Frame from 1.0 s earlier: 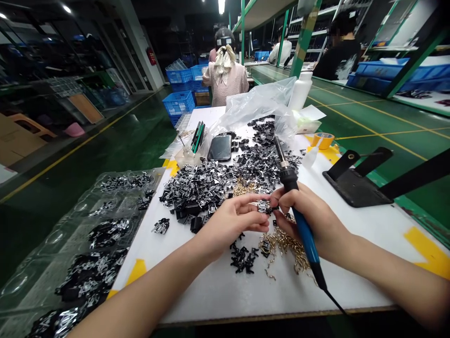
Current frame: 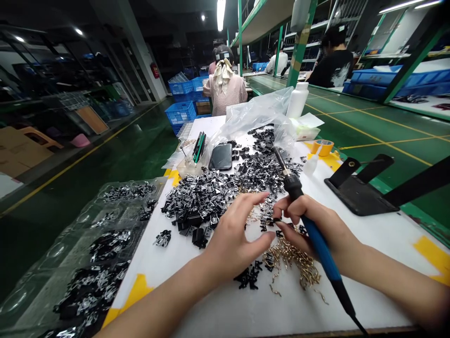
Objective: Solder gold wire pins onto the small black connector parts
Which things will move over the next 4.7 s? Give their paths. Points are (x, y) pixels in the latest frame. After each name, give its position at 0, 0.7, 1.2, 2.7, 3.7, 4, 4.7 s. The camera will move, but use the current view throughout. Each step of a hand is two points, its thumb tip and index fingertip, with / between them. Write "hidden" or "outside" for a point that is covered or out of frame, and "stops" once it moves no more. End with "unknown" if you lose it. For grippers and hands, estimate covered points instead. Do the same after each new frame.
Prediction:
blue-handled soldering iron: (310, 226) (317, 222) (332, 228) (319, 193) (293, 201) (296, 200) (311, 199)
small black connector with metal contacts: (268, 219) (259, 215) (235, 194) hidden hidden hidden hidden
left hand: (272, 234)/(270, 198) (261, 219)/(260, 209) (242, 200)/(224, 199) (236, 191)/(227, 186) (251, 202)/(248, 190) (250, 201)/(246, 195) (256, 209)/(253, 198)
right hand: (286, 225)/(298, 228) (284, 221)/(300, 219) (305, 217)/(293, 227) (292, 186)/(302, 196) (283, 202)/(287, 203) (289, 200)/(288, 201) (284, 197)/(298, 196)

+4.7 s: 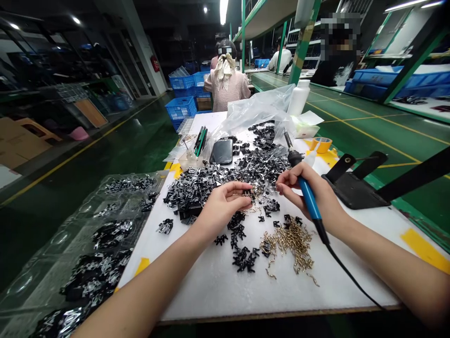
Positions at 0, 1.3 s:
blue-handled soldering iron: (306, 190) (282, 219)
right hand: (281, 188)/(294, 187) (269, 221)/(276, 220)

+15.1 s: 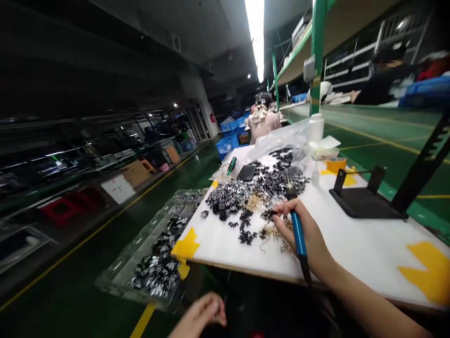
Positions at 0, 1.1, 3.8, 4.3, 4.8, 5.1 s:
blue-handled soldering iron: (295, 222) (275, 181) hidden hidden hidden (273, 190)
small black connector with metal contacts: hidden (258, 182) hidden hidden (257, 193) (257, 193)
left hand: (219, 298)/(225, 312) (257, 182)/(262, 180) unknown
right hand: (274, 221)/(283, 220) (264, 184)/(268, 179) unknown

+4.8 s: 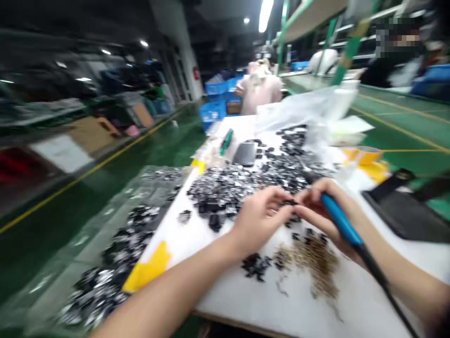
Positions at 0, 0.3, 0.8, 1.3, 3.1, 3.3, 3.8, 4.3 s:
blue-handled soldering iron: hidden (335, 205) (351, 201) (340, 207) (378, 211) (367, 209) (356, 203) (357, 203)
small black connector with metal contacts: (290, 203) (293, 203) (295, 204) (290, 208) (265, 185) (266, 186) (264, 183) (264, 182)
left hand: (305, 211)/(299, 204) (298, 206)/(293, 198) (292, 200)/(293, 202) (290, 195)/(297, 201) (268, 189)/(249, 195) (269, 191)/(249, 196) (268, 187)/(243, 195) (266, 184)/(242, 193)

